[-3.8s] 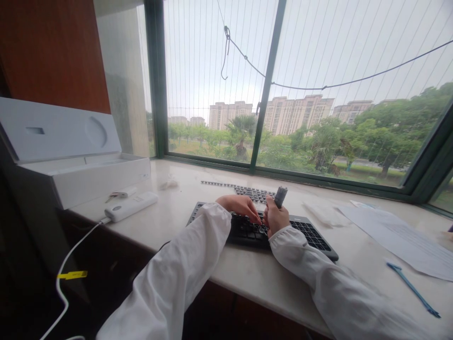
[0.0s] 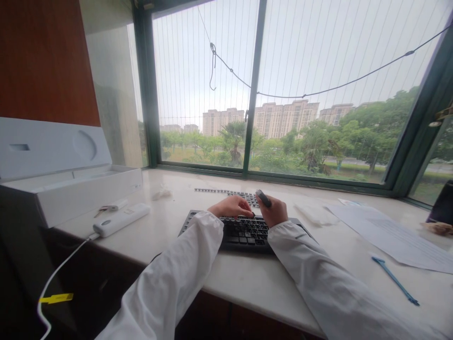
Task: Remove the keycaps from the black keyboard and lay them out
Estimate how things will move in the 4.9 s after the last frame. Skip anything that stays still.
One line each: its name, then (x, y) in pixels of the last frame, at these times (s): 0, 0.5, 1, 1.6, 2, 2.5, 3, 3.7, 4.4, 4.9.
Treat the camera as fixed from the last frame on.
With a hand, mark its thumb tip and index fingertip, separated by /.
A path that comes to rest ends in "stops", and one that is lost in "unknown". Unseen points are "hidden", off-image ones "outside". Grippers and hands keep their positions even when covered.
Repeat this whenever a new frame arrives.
dark-handled screwdriver: (264, 199) (260, 201) (260, 202) (265, 201) (264, 201) (263, 200) (256, 209) (258, 210) (256, 210) hidden
small black keycap: (253, 214) (250, 203) (248, 204) (232, 195) (235, 195) (236, 194) (235, 197) (231, 200) (233, 199) hidden
left hand: (255, 216)/(252, 215) (252, 206)/(248, 204) (253, 210)/(252, 204) (234, 198)/(232, 194) (236, 198)/(235, 194) (237, 197)/(236, 193) (236, 199)/(235, 196) (231, 203)/(231, 200) (233, 201)/(232, 199) (231, 199)/(233, 199)
right hand: (256, 197)/(258, 204) (253, 203)/(256, 209) (253, 205)/(257, 211) (259, 202)/(258, 205) (259, 203)/(259, 205) (260, 202)/(259, 205) (263, 214)/(263, 212) stops

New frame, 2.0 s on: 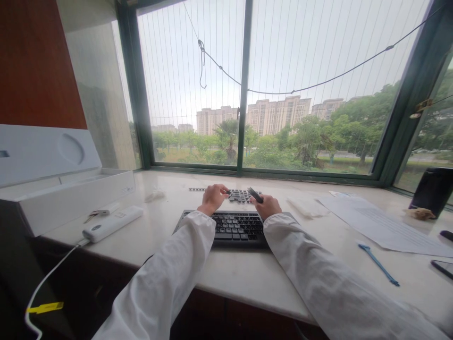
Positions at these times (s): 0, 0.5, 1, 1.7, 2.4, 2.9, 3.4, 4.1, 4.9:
dark-handled screwdriver: (256, 196) (256, 196) (249, 205) (251, 206) (250, 206) hidden hidden (249, 206) (249, 206)
right hand: (252, 199)/(252, 201) (252, 198)/(252, 201) (256, 209)/(257, 208) stops

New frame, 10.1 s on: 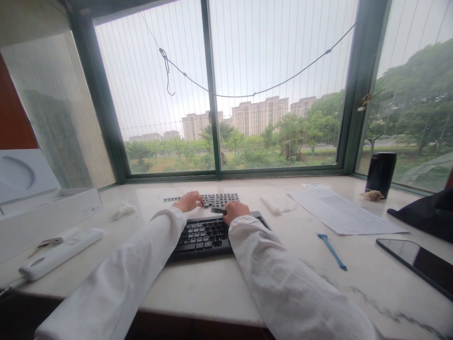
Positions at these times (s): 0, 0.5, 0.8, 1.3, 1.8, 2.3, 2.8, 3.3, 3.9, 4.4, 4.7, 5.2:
dark-handled screwdriver: (220, 211) (220, 211) (220, 210) (218, 210) (218, 210) (219, 210) (224, 206) (223, 206) (223, 205) (231, 191) (227, 190) (214, 195)
left hand: (203, 205)/(203, 204) (202, 201)/(204, 201) (204, 200)/(206, 200) (202, 201)/(206, 201) (204, 202)/(205, 202) (206, 200)/(206, 200) (207, 207)/(206, 205) (208, 207)/(207, 206) (211, 203)/(208, 202) (203, 219)/(203, 217) (198, 222)/(199, 220) (197, 228)/(199, 225)
right hand: (226, 215)/(227, 213) (226, 215)/(227, 213) (226, 216)/(227, 212) (225, 215)/(227, 212) (225, 215)/(226, 212) (225, 215)/(226, 213) (231, 210)/(232, 209) (230, 211)/(231, 210) (229, 209)/(230, 208) (223, 189)/(223, 198) (217, 187)/(219, 196) (205, 194)/(212, 206)

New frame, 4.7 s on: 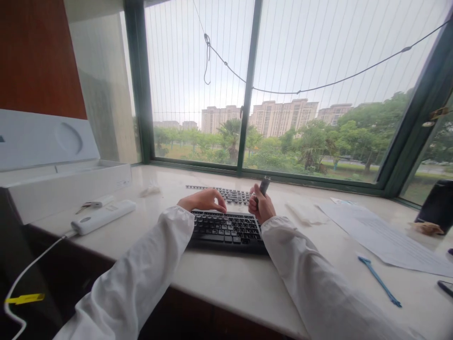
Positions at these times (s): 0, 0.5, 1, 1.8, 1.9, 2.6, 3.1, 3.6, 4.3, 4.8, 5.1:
dark-handled screwdriver: (263, 189) (250, 191) (247, 191) (246, 193) (245, 193) (232, 193) (233, 194) (230, 194) (237, 193) (231, 193) (233, 192)
right hand: (254, 184)/(252, 193) (241, 189)/(245, 202) (237, 186)/(240, 198) (236, 190)/(238, 199) (235, 189)/(238, 200) (223, 190)/(224, 204) (224, 191)/(226, 204) (220, 192)/(223, 205) (226, 188)/(228, 202) (221, 189)/(226, 204) (222, 189)/(226, 205)

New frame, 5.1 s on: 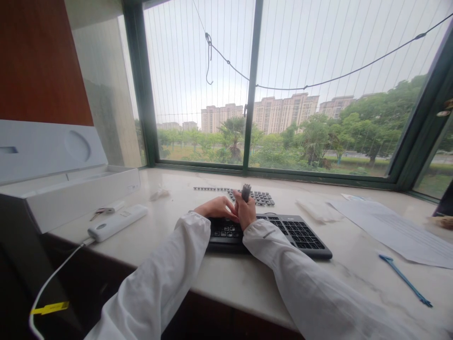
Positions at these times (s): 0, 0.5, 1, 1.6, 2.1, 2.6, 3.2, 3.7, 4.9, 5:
dark-handled screwdriver: (246, 194) (242, 195) (241, 195) (240, 194) (238, 195) (236, 198) stops
right hand: (234, 191)/(239, 206) (231, 193)/(236, 205) (231, 193)/(236, 207) (231, 193)/(236, 207) (229, 195)/(232, 208) (228, 195)/(231, 208) stops

